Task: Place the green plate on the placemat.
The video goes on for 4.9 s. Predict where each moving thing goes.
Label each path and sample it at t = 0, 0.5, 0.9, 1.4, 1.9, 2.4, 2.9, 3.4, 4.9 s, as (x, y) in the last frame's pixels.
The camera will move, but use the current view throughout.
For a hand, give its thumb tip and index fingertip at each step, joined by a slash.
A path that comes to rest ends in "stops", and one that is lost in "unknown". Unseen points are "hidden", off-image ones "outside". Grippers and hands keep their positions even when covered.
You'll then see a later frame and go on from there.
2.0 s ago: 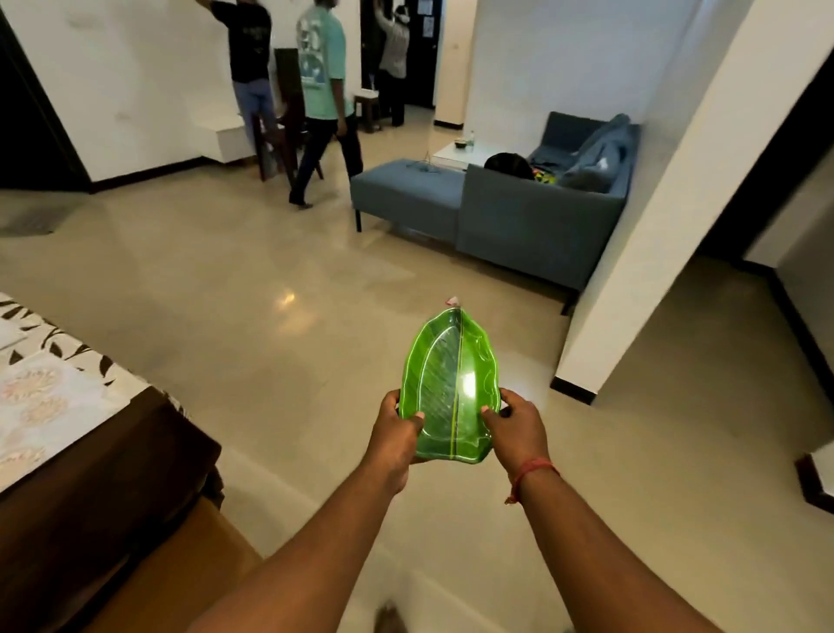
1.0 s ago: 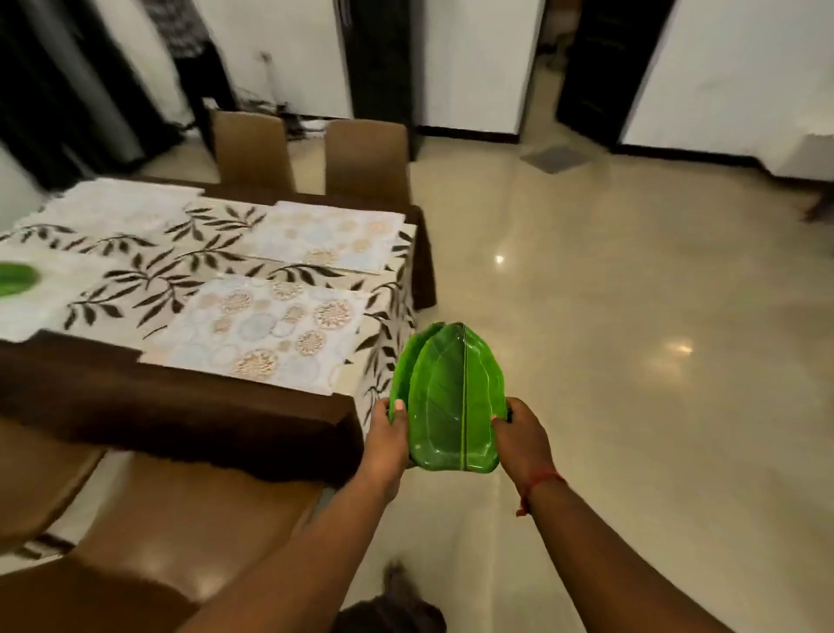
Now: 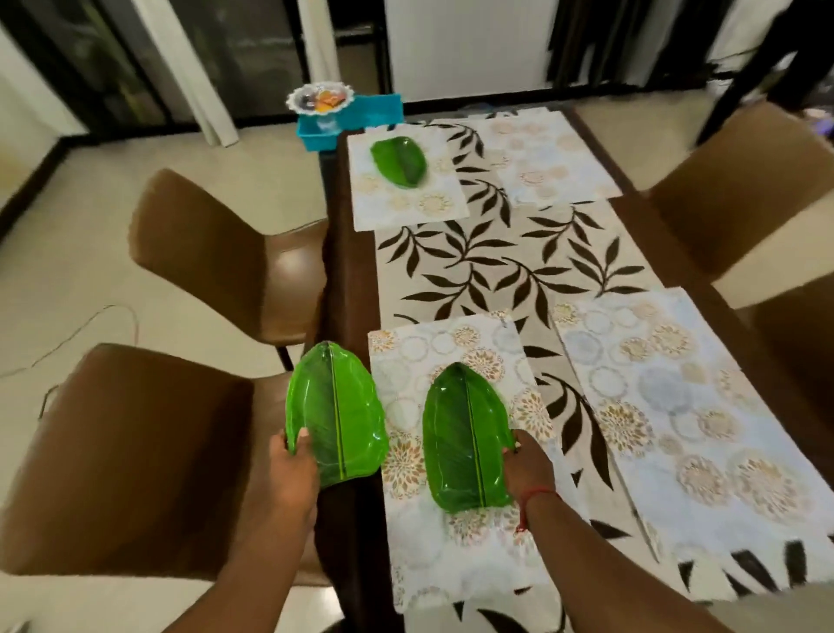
green leaf-shaped plate: (335, 412) (421, 427) (571, 436) (658, 409) (690, 409) (680, 410) stops
green leaf-shaped plate: hidden hidden (551, 414) (633, 408) (766, 415) outside outside outside outside
left hand: (303, 431)/(302, 428) (411, 446)/(396, 443) (534, 433)/(522, 429) (566, 427)/(545, 428) (668, 427)/(653, 423) outside outside outside outside
right hand: (509, 454)/(506, 436) (499, 425)/(505, 440) (640, 443)/(634, 437) (727, 416)/(729, 414) (757, 404)/(741, 412) outside outside outside outside

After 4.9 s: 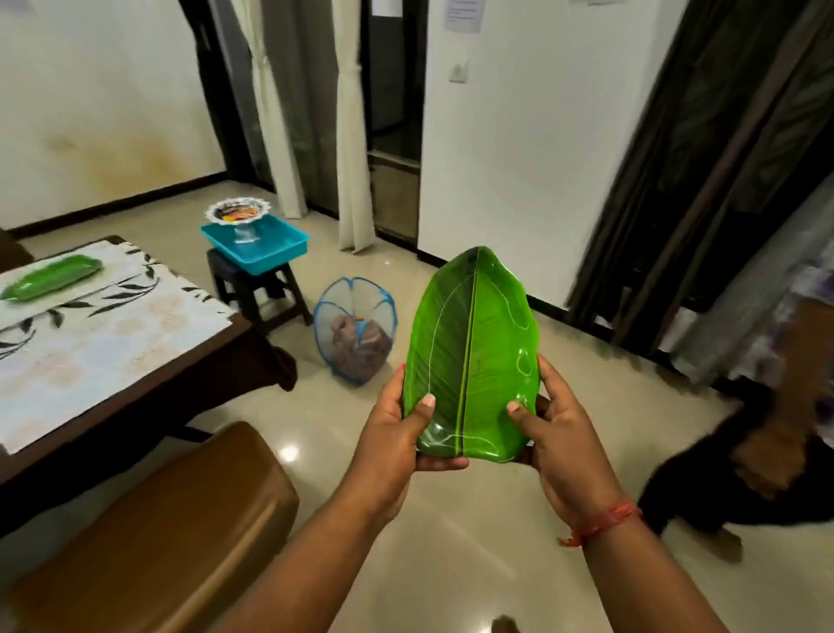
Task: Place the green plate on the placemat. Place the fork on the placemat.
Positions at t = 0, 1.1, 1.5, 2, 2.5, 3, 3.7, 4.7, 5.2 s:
green leaf-shaped plate: (472, 356) (156, 260) (121, 268) (114, 263) (98, 146) stops
left hand: (431, 399)/(425, 364) (177, 293)/(157, 291) (162, 326)/(153, 328) (158, 327)/(149, 333) (142, 242)/(103, 247) (190, 183)/(173, 181) (228, 201)/(232, 202) (233, 210)/(231, 213) (219, 193)/(224, 197)
right hand: (511, 406)/(523, 351) (207, 277)/(185, 268) (164, 305)/(140, 311) (151, 302)/(132, 309) (145, 234)/(130, 225) (202, 180)/(208, 177) (228, 201)/(241, 201) (230, 200)/(242, 206) (225, 191)/(240, 188)

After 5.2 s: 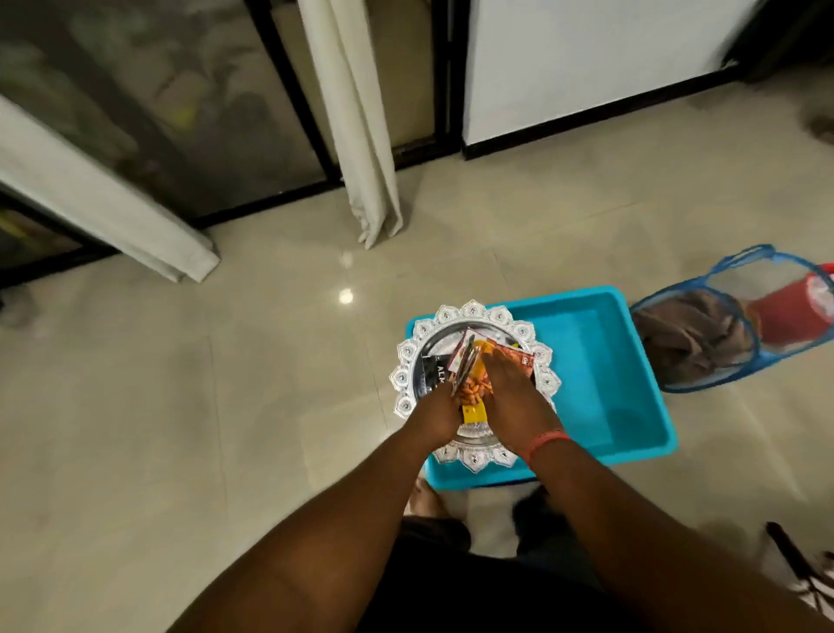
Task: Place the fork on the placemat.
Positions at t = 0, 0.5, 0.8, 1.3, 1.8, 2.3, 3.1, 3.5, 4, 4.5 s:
silver fork: (463, 365) (546, 421) (665, 478) outside outside outside outside outside outside outside
left hand: (456, 412)/(459, 404) (549, 436)/(545, 419) (622, 467)/(612, 480) outside outside outside outside outside outside outside
right hand: (492, 399)/(485, 356) (564, 447)/(562, 432) (639, 509)/(634, 528) outside outside outside outside outside outside outside

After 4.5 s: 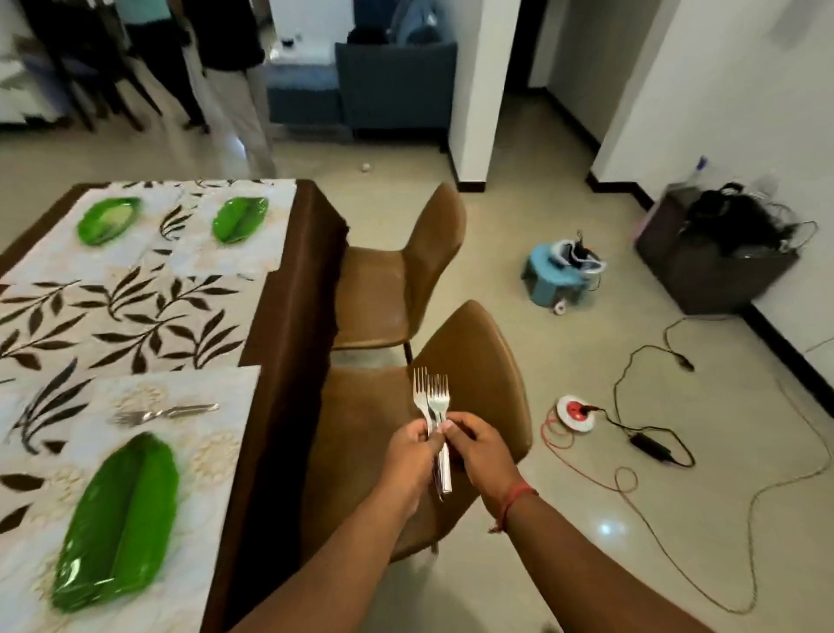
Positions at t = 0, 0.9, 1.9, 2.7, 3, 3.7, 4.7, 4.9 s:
silver fork: hidden hidden hidden hidden hidden (187, 131) (235, 248) (230, 248)
silver fork: (437, 428) (631, 262) (451, 19) (336, 22) (293, 34) (205, 136) (274, 149) (268, 145)
left hand: (443, 425)/(451, 426) (636, 260)/(638, 264) (453, 16)/(455, 22) (336, 21)/(338, 25) (292, 32)/(294, 38) (202, 133)/(204, 136) (270, 148)/(268, 154) (264, 145)/(262, 150)
right hand: (444, 428)/(433, 423) (641, 260)/(632, 259) (454, 14)/(452, 14) (339, 16)/(336, 18) (293, 27)/(291, 31) (187, 129)/(188, 125) (228, 234)/(218, 244) (225, 234)/(226, 244)

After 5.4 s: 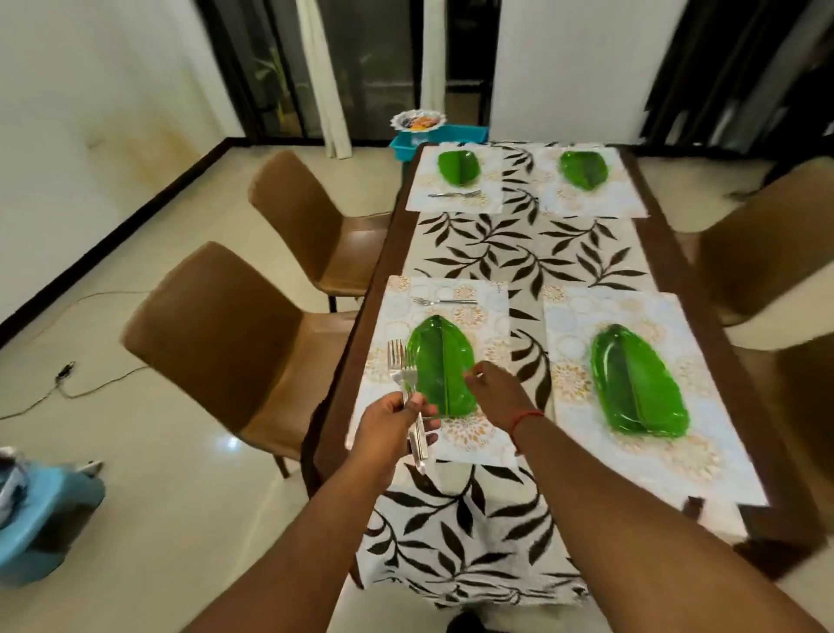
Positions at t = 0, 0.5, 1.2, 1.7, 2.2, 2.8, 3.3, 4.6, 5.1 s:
silver fork: hidden hidden (810, 420) (699, 322) (612, 320) stops
silver fork: (410, 402) (555, 459) (781, 454) (673, 363) (673, 387) (744, 356) outside outside outside
left hand: (418, 399)/(427, 405) (565, 463)/(580, 466) (805, 443)/(814, 448) (679, 362)/(686, 360) (667, 387)/(664, 382) (753, 354)/(759, 350) outside outside outside
right hand: (464, 376)/(468, 380) (583, 467)/(572, 464) (817, 421)/(826, 426) (711, 332)/(705, 329) (636, 314)/(619, 314) (733, 339)/(736, 352) outside outside outside

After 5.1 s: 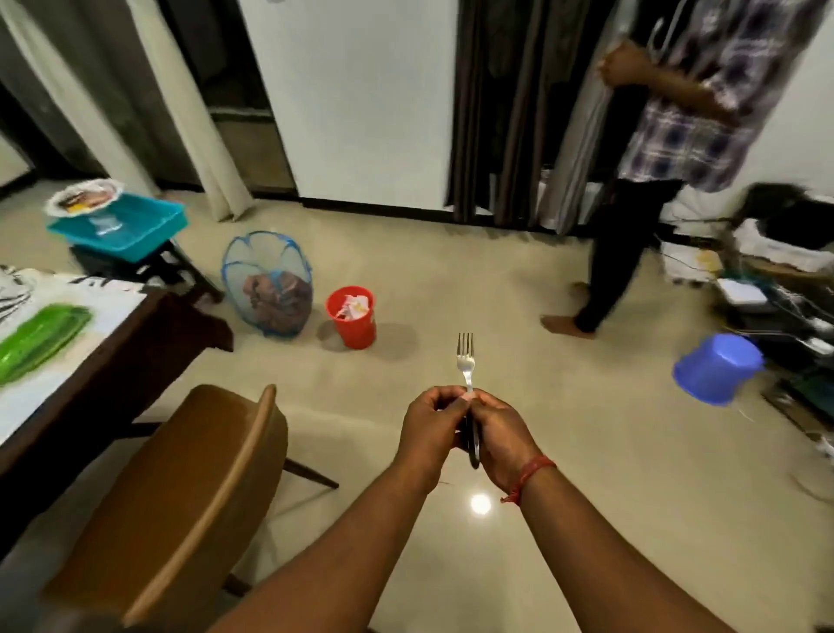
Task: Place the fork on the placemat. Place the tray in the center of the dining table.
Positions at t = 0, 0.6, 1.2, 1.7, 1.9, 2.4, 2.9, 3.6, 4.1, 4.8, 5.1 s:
silver fork: (469, 398) (323, 229) (178, 208) outside outside outside outside outside hidden hidden hidden
left hand: (467, 403)/(470, 399) (321, 231)/(323, 227) (172, 213)/(174, 211) outside/(3, 290) outside (28, 354)/(31, 362) outside (49, 231)/(15, 254) (208, 178)/(188, 190) (263, 157)/(243, 165) (272, 158)/(253, 161)
right hand: (466, 404)/(442, 399) (321, 231)/(308, 234) (173, 212)/(165, 217) (22, 270)/(17, 269) outside outside outside (63, 232)/(47, 223) (230, 181)/(234, 179) (277, 162)/(278, 155) (286, 157)/(287, 151)

